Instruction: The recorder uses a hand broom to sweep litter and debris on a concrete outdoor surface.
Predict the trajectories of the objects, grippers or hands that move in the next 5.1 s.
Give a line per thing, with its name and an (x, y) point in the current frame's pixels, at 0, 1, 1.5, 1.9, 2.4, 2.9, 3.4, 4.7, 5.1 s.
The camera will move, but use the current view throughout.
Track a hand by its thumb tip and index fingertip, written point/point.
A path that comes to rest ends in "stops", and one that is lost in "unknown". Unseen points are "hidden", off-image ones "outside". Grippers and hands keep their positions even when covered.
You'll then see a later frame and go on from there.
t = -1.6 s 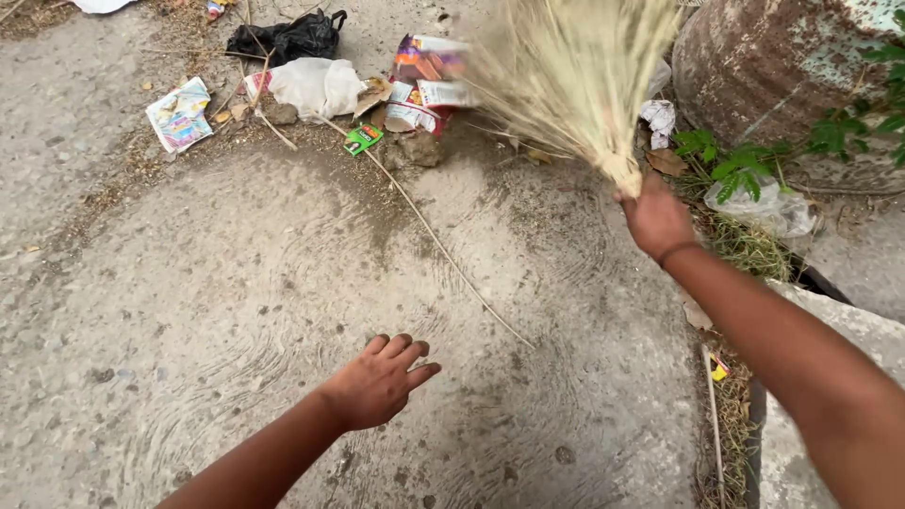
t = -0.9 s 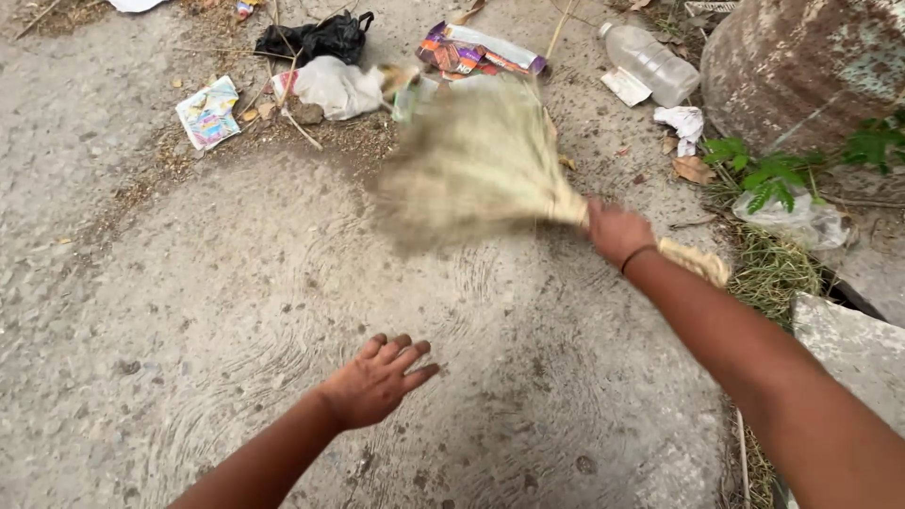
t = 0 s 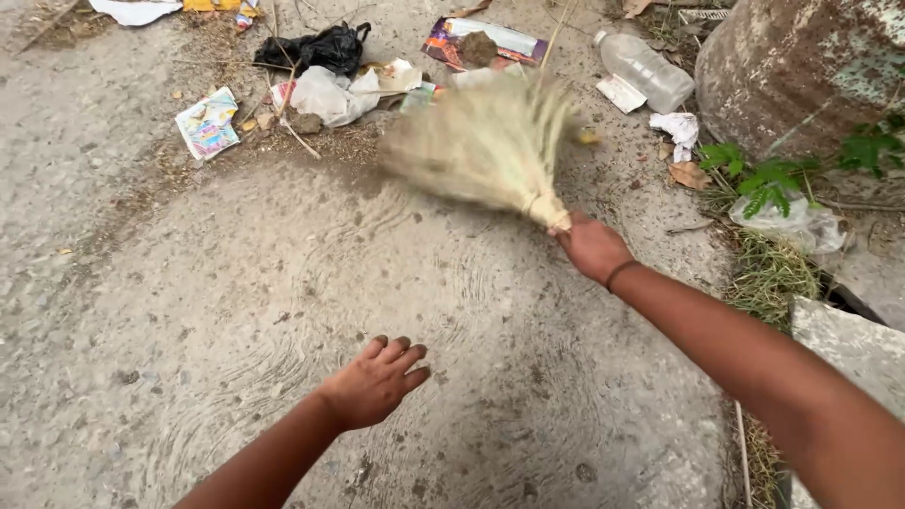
straw hand broom: (502, 163) (475, 291) (547, 178) (593, 285) (622, 287) (621, 189) (663, 263) (671, 145) (661, 146)
clear plastic bottle: (646, 71) (646, 71) (646, 71) (646, 71) (646, 71) (646, 71) (646, 71) (630, 32) (604, 25)
crumpled white paper: (676, 134) (676, 134) (676, 134) (676, 134) (676, 134) (676, 134) (687, 152) (621, 98) (600, 95)
orange snack packet with white back: (478, 79) (548, 99) stops
left hand: (401, 386)/(425, 367) (399, 381)/(428, 361) (407, 381)/(432, 362) (423, 377)/(451, 355) (413, 379)/(445, 357) (404, 383)/(439, 356) (448, 375)/(456, 336) (535, 308)/(524, 299) (610, 204)/(591, 196)
right hand: (552, 225)/(571, 230) (597, 333)/(603, 311) (641, 273)/(651, 260) (706, 308)/(714, 288) (751, 324)/(764, 301) (673, 278)/(693, 278) (626, 321)/(632, 319) (652, 228)/(657, 231) (647, 212)/(649, 216)

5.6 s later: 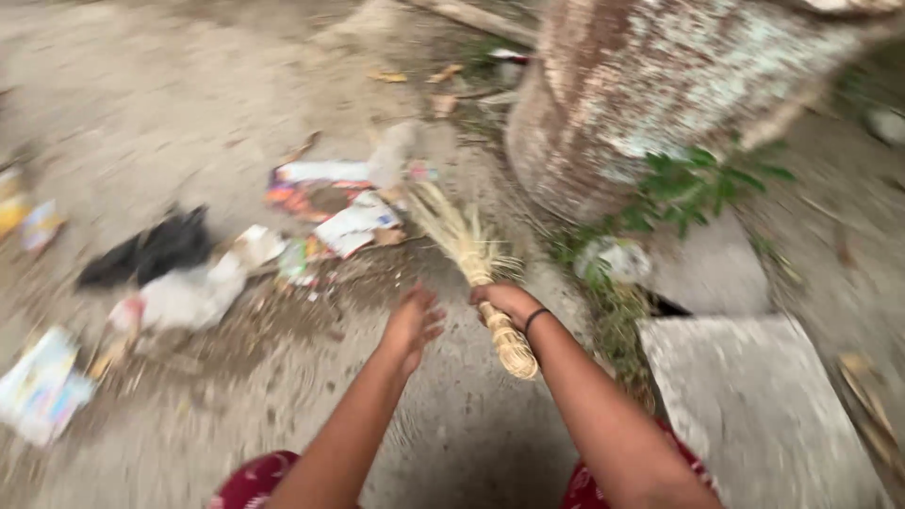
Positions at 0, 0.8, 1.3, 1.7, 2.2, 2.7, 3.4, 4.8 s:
straw hand broom: (467, 252) (457, 243) (498, 223) (506, 263) (548, 258) (483, 229) (448, 236) (422, 205)
clear plastic bottle: (396, 153) (381, 139) (400, 153) (397, 152) (386, 156) (362, 148) (354, 150) hidden
purple biscuit wrapper: (322, 187) (322, 187) (322, 187) (322, 187) (322, 187) (322, 187) (324, 207) (324, 189)
crumpled white paper: (421, 174) (405, 155) (425, 182) (429, 177) (425, 171) (367, 106) hidden hidden
orange snack packet with white back: (356, 225) (356, 225) (356, 225) (356, 225) (356, 225) (354, 223) hidden (266, 272)
small white paper piece: hidden hidden hidden hidden hidden (386, 165) (370, 180) (341, 147)
long thin twig: (347, 310) (347, 310) (347, 310) (347, 310) (347, 310) (330, 254) hidden hidden
left hand: (432, 293)/(426, 281) (447, 293)/(473, 297) (488, 327)/(487, 317) (476, 340)/(473, 344) (447, 326)/(446, 341) (437, 327)/(438, 340) (411, 323)/(418, 333) (390, 304)/(389, 320)
right hand: (471, 297)/(474, 300) (454, 300)/(465, 286) (499, 356)/(497, 338) (502, 364)/(506, 350) (504, 362)/(516, 347) (478, 391)/(487, 361) (450, 425)/(457, 385) (443, 365)/(446, 336)

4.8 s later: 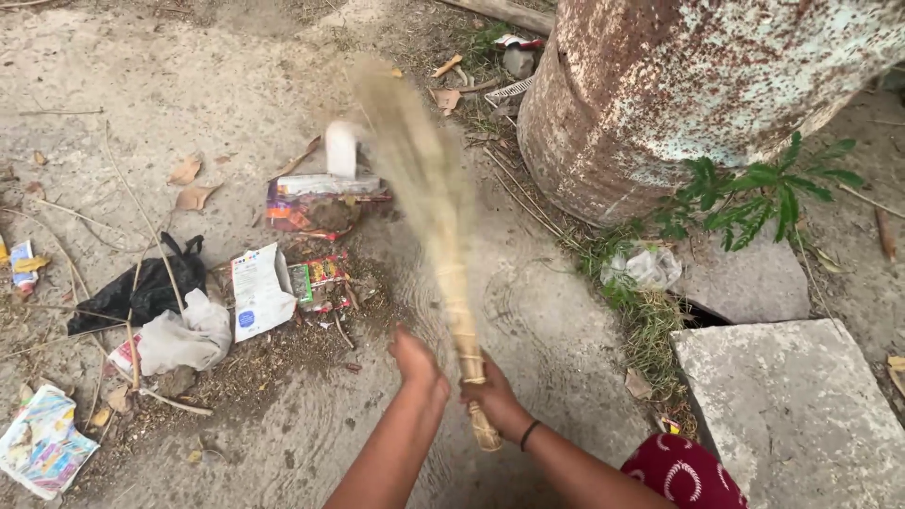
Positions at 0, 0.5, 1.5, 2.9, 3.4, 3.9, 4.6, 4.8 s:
straw hand broom: (431, 212) (424, 289) (461, 185) (356, 266) (348, 167) (415, 378) (384, 163) (390, 325)
clear plastic bottle: hidden (372, 155) (186, 125) (213, 136) stops
purple biscuit wrapper: (325, 201) (295, 201) (295, 201) (295, 201) (319, 174) (338, 153) (340, 145) (340, 142)
orange snack packet with white back: (262, 291) (262, 291) (262, 291) (233, 224) (136, 177) (160, 189) stops
small white paper piece: (341, 148) (353, 164) (205, 151) (201, 165) stops
left hand: (400, 325)/(396, 339) (397, 321)/(393, 333) (385, 308)/(410, 303) (386, 314)/(390, 331) (393, 305)/(391, 329) (359, 381)/(367, 387) (337, 361)/(346, 372) (344, 366)/(354, 366)
right hand: (458, 391)/(459, 356) (446, 414)/(440, 385) (486, 349)/(490, 323) (493, 292)/(496, 274) (515, 242)/(523, 214) (549, 306)/(536, 295) (524, 235)/(519, 209) (532, 276)/(520, 257)

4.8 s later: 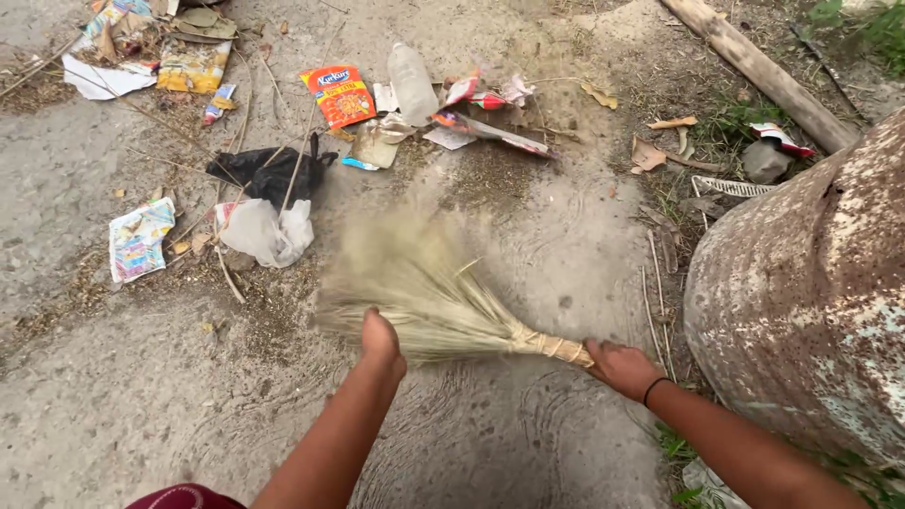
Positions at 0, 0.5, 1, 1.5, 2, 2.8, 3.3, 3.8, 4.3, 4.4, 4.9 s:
straw hand broom: (438, 308) (484, 184) (418, 180) (374, 213) (365, 243) (236, 313) (419, 139) (267, 274) (362, 147) (300, 230) (466, 114)
clear plastic bottle: (412, 82) (412, 82) (412, 82) (412, 82) outside outside stops
black plastic bag: (273, 173) (273, 173) (273, 173) (273, 173) (278, 131) (304, 125) (343, 74) (383, 42) stops
white plastic bag: (269, 232) (269, 232) (269, 232) (284, 181) (423, 24) (444, 18) stops
purple biscuit wrapper: (492, 134) (509, 127) (528, 119) (528, 119) (528, 119) (528, 119) (528, 119) (528, 119) (541, 104) (544, 113) (570, 124)
pastel multicoloured packet: (141, 240) (141, 240) (141, 240) (141, 240) (141, 240) (141, 240) (141, 240) (141, 240) (169, 161) (163, 156) (163, 156)
orange snack packet with white back: (339, 96) (339, 96) (339, 96) (339, 96) (365, 10) (396, 3) stops
red and white packet: (226, 216) (226, 216) (226, 216) (226, 216) (242, 194) (273, 190) (315, 101) (379, 56) stops
left hand: (377, 308)/(387, 315) (350, 328)/(352, 334) (289, 356)/(306, 373) (254, 366)/(275, 349) (280, 345)/(300, 340) (249, 338)/(265, 355) (273, 329)/(293, 326) (267, 340)/(282, 355) (299, 318)/(313, 319) (305, 315)/(321, 313) (315, 309)/(320, 313)
right hand: (588, 369)/(592, 343) (575, 323)/(591, 301) (534, 323)/(551, 296) (492, 271)/(505, 258) (513, 333)/(522, 312) (410, 337)/(412, 318) (471, 233)/(474, 210) (415, 309)/(411, 305) (453, 289)/(452, 271) (434, 312)/(442, 315) (503, 228)/(502, 194)

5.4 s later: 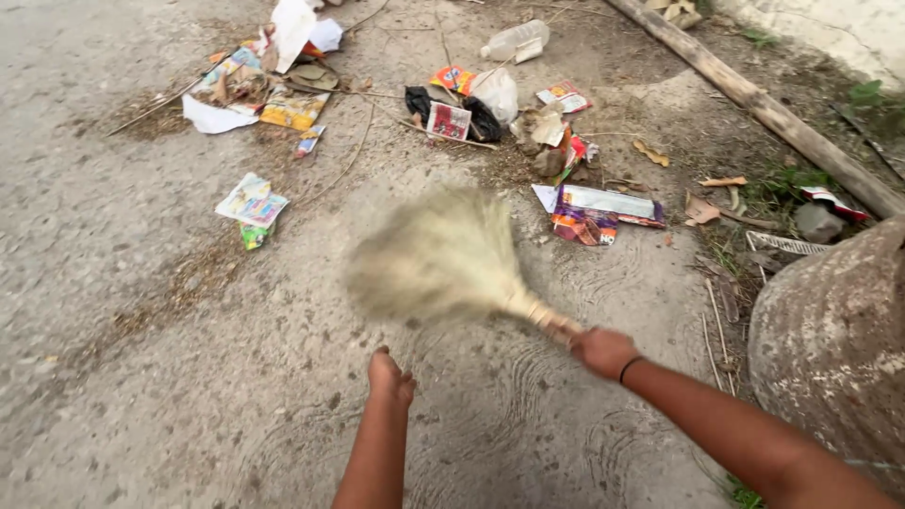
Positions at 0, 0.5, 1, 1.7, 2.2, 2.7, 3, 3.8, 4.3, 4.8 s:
straw hand broom: (455, 269) (329, 287) (307, 293) (123, 433) (347, 205) (269, 260) (393, 187) (420, 171) (451, 233) (303, 288)
pastel multicoloured packet: (252, 201) (252, 201) (255, 195) (361, 130) stops
left hand: (386, 349)/(388, 350) (304, 380)/(300, 417) (293, 380)/(298, 376) (231, 409)/(198, 449) (240, 397)/(230, 403) (277, 385)/(274, 395) (321, 354)/(307, 372) (328, 337)/(308, 354) (339, 344)/(321, 358) (340, 346)/(319, 364)
right hand: (572, 347)/(566, 332) (490, 374)/(471, 351) (408, 376)/(416, 380) (290, 463)/(276, 450) (367, 352)/(378, 334) (349, 333)/(368, 345) (407, 316)/(416, 288) (436, 296)/(444, 261) (487, 325)/(492, 313) (407, 385)/(412, 371)

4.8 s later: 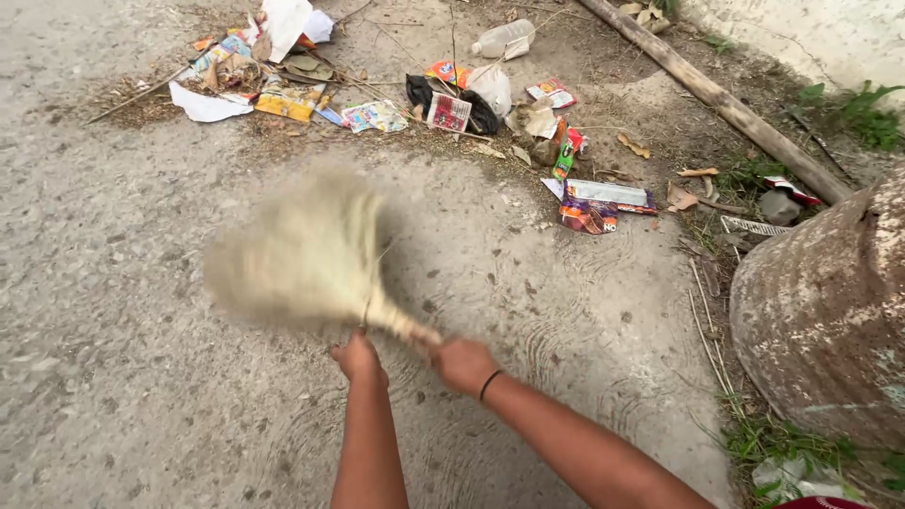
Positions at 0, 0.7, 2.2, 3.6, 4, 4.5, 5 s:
straw hand broom: (322, 269) (430, 174) (221, 246) (67, 127) (173, 170) (341, 13) (205, 172)
left hand: (360, 328)/(335, 349) (352, 333)/(324, 354) (335, 259)/(358, 263) (205, 211)/(178, 203) (270, 200)/(249, 210) (280, 174)/(263, 199) (293, 231)/(303, 238)
right hand: (434, 363)/(436, 349) (455, 316)/(468, 279) (310, 280)/(315, 250) (214, 201)/(186, 196) (277, 204)/(279, 218) (349, 113)/(361, 95) (322, 224)/(306, 230)

